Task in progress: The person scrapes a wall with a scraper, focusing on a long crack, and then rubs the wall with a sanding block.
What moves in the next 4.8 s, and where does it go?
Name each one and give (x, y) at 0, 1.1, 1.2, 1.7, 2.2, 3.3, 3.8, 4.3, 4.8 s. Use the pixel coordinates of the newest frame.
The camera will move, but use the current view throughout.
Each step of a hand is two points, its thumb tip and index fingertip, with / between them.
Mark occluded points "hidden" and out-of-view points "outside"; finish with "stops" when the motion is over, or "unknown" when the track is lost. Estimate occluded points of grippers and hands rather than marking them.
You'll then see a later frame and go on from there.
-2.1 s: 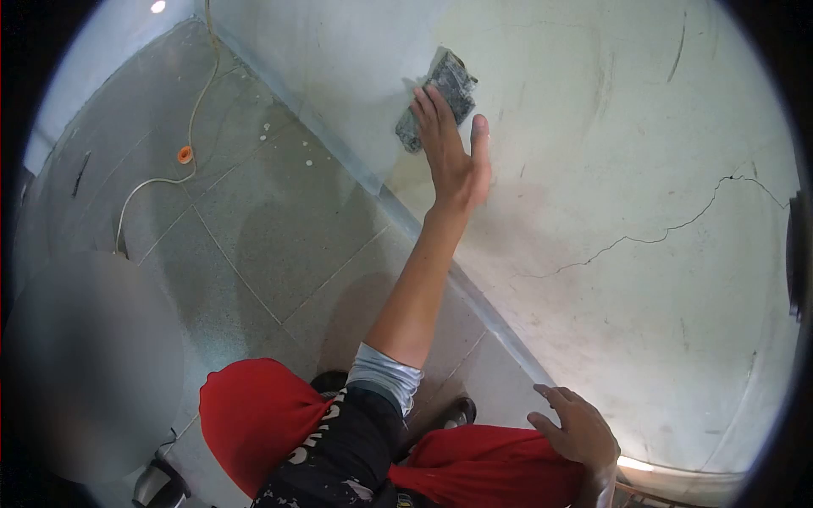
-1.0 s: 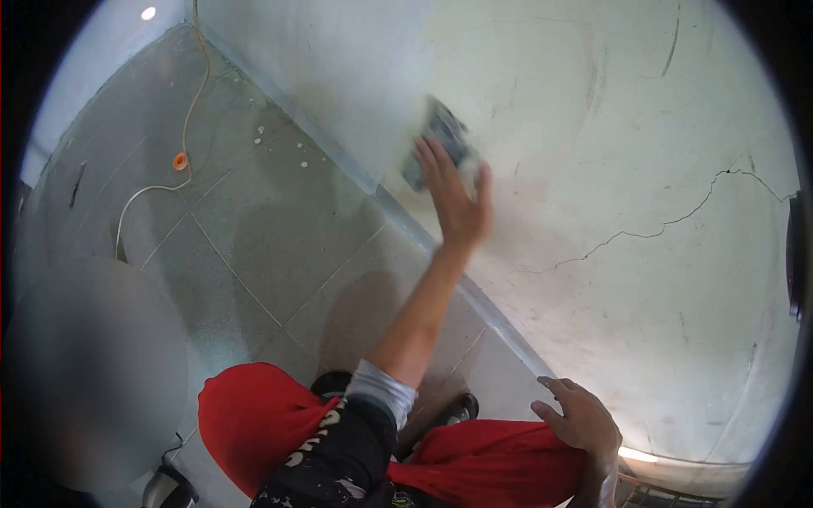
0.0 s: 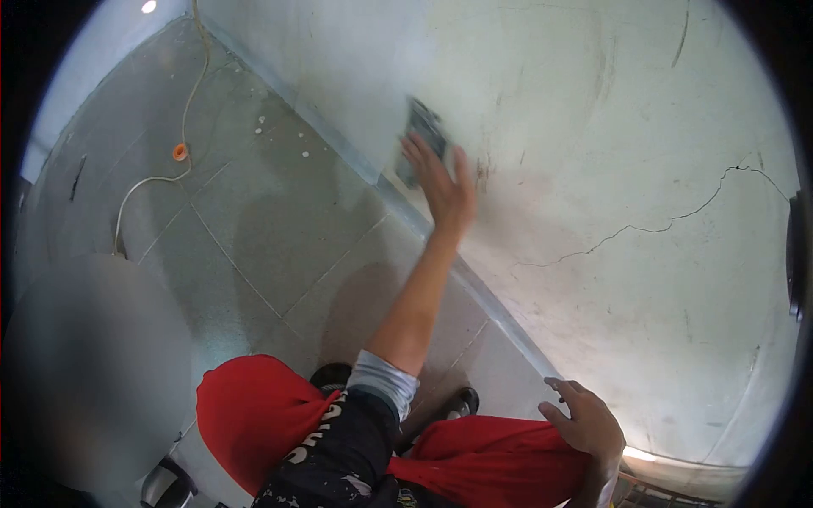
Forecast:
folded gray sandpaper: (420, 141) (434, 170) (460, 204) (455, 204) (447, 196) (470, 225) (469, 233) (471, 239) (442, 206)
left hand: (465, 144)/(410, 132) (467, 173)/(417, 161) (492, 207)/(441, 184) (496, 214)/(443, 186) (480, 204)/(427, 184) (506, 225)/(453, 205) (488, 233)/(452, 227) (506, 242)/(456, 223) (469, 205)/(427, 197)
right hand: (544, 405)/(554, 380) (544, 405)/(551, 379) (538, 397)/(546, 368) (532, 397)/(540, 368) (536, 388)/(544, 360) (538, 395)/(546, 366) (537, 397)/(544, 366) (542, 394)/(551, 368) (549, 383)/(554, 362)

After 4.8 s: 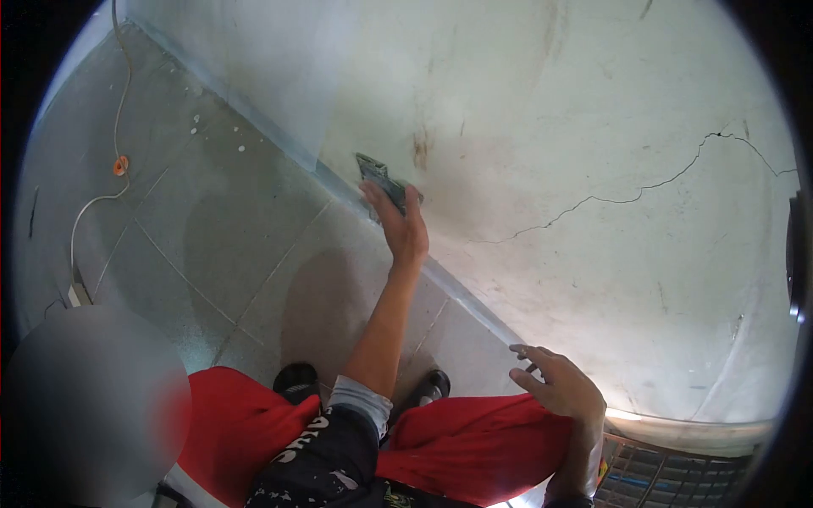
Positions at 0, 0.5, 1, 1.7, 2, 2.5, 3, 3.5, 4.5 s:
folded gray sandpaper: (384, 188) (386, 202) (383, 193) (512, 262) (540, 264) (537, 269) (492, 249) (500, 268) (542, 305)
left hand: (411, 184)/(367, 179) (401, 196)/(371, 188) (341, 179)/(358, 171) (470, 195)/(523, 210) (552, 246)/(551, 224) (540, 256)/(532, 269) (495, 249)/(491, 255) (501, 259)/(502, 257) (532, 301)/(544, 255)
right hand: (516, 368)/(520, 343) (506, 366)/(512, 334) (503, 363)/(510, 332) (503, 334)/(524, 296) (524, 325)/(550, 286) (537, 321)/(551, 288) (546, 313)/(562, 282) (539, 319)/(551, 296) (549, 315)/(553, 287)

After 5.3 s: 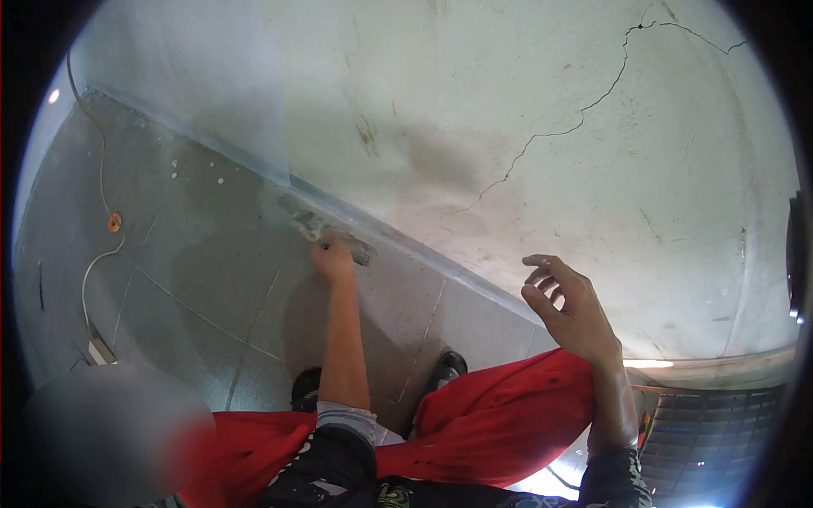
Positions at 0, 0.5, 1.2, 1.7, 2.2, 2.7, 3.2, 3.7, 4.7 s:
folded gray sandpaper: (332, 237) (367, 195) (384, 193) (372, 183) (365, 169) (398, 212) (320, 173) (339, 182) (408, 186)
left hand: (326, 227)/(332, 239) (375, 193)/(364, 201) (397, 188)/(374, 196) (386, 177)/(360, 190) (377, 166)/(349, 181) (433, 241)/(398, 221) (368, 180)/(341, 184) (376, 184)/(352, 193) (478, 203)/(424, 200)
right hand: (526, 287)/(529, 261) (540, 288)/(539, 266) (539, 283)/(540, 264) (541, 289)/(541, 272) (538, 286)/(541, 272) (525, 286)/(524, 270) (539, 297)/(538, 280) (544, 298)/(544, 282) (522, 286)/(522, 269)

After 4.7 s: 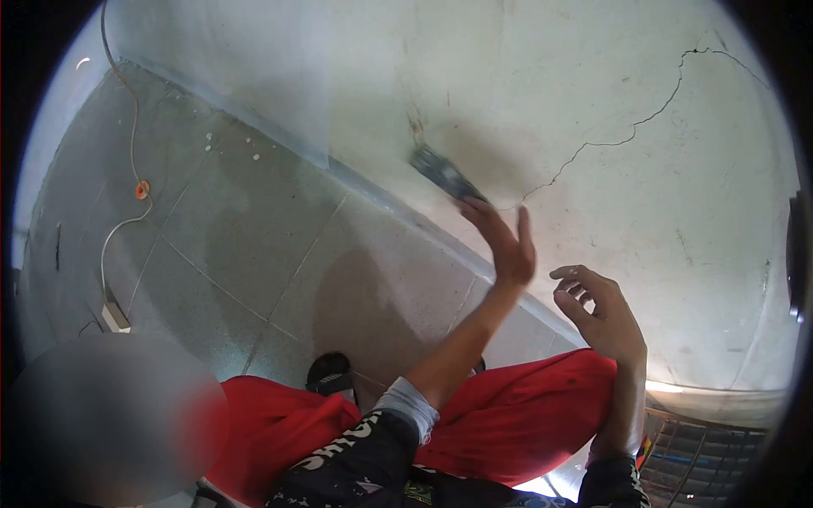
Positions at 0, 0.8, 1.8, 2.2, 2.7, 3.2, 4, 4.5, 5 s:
folded gray sandpaper: (451, 179) (348, 97) (468, 144) (473, 150) (478, 157) (528, 99) (550, 195) (697, 130) (756, 137)
left hand: (520, 204)/(465, 195) (418, 112)/(366, 115) (528, 204)/(471, 162) unknown
right hand: (558, 292)/(558, 275) (574, 313)/(576, 299) (561, 275)/(558, 263) (564, 281)/(563, 271) (559, 272)/(559, 261) (569, 284)/(570, 278) (565, 291)/(563, 283) stops

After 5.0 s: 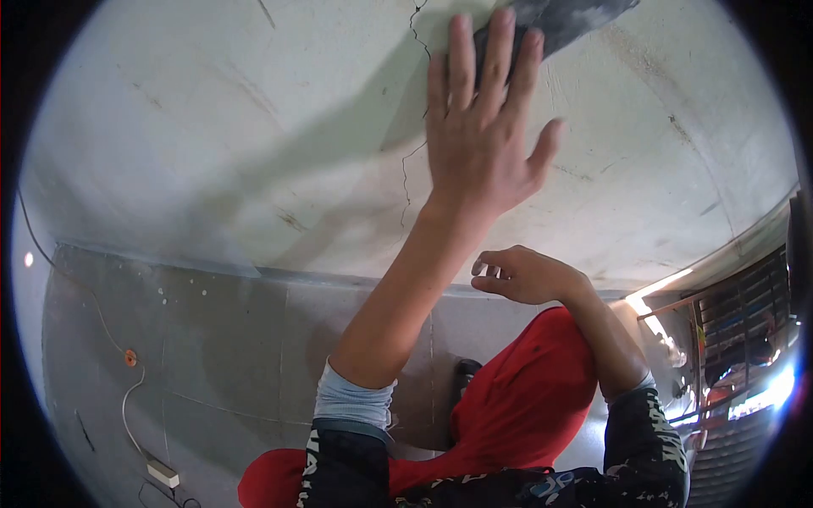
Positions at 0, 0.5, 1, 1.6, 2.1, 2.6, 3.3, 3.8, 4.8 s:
folded gray sandpaper: (549, 19) (486, 8) (463, 19) outside (433, 101) (445, 132) (485, 101) (478, 134) (346, 138)
left hand: (556, 122)/(533, 34) (530, 108)/(474, 22) (505, 121)/(446, 47) (483, 83)/(410, 4) (484, 177)/(423, 129) (482, 197)/(429, 151) (502, 182)/(466, 125) (478, 201)/(455, 155) (377, 211)/(359, 165)
right hand: (477, 280)/(481, 273) (465, 279)/(470, 272) (466, 286)/(474, 281) (475, 291)/(481, 285) (472, 299)/(479, 294) (475, 290)/(481, 284) (464, 293)/(475, 287) (467, 286)/(478, 280) (470, 278)/(478, 275)

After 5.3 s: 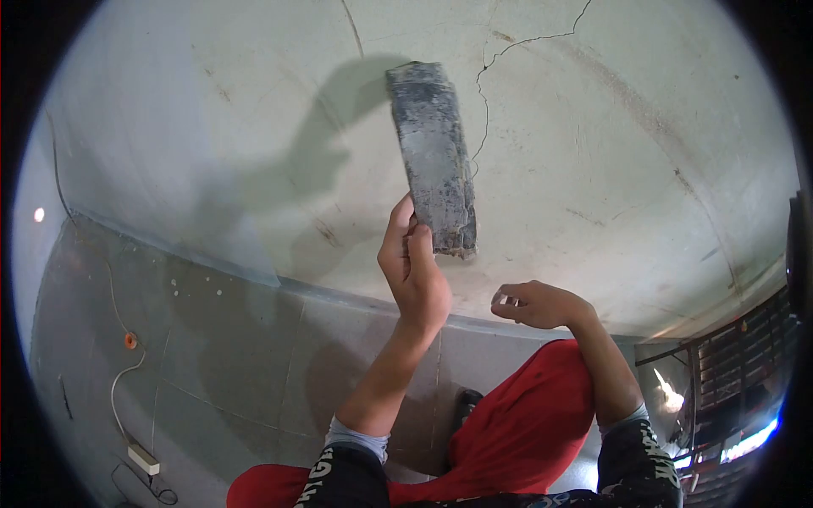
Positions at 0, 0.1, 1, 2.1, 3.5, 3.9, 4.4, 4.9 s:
folded gray sandpaper: (434, 159) (462, 169) (504, 315) (584, 302) (582, 248) (635, 250) (619, 233) (609, 228)
left hand: (420, 222)/(421, 181) (429, 227)/(440, 189) (479, 287)/(494, 270) (581, 274)/(583, 265) (407, 391)/(405, 386) (431, 415)/(431, 414) (437, 408)/(435, 408) (429, 406)/(427, 406)
right hand: (495, 305)/(499, 303) (499, 299)/(500, 291) (529, 324)/(521, 300) (585, 309)/(581, 288) (579, 269)/(588, 237) (618, 263)/(641, 239) (607, 248)/(618, 222) (604, 244)/(611, 220)

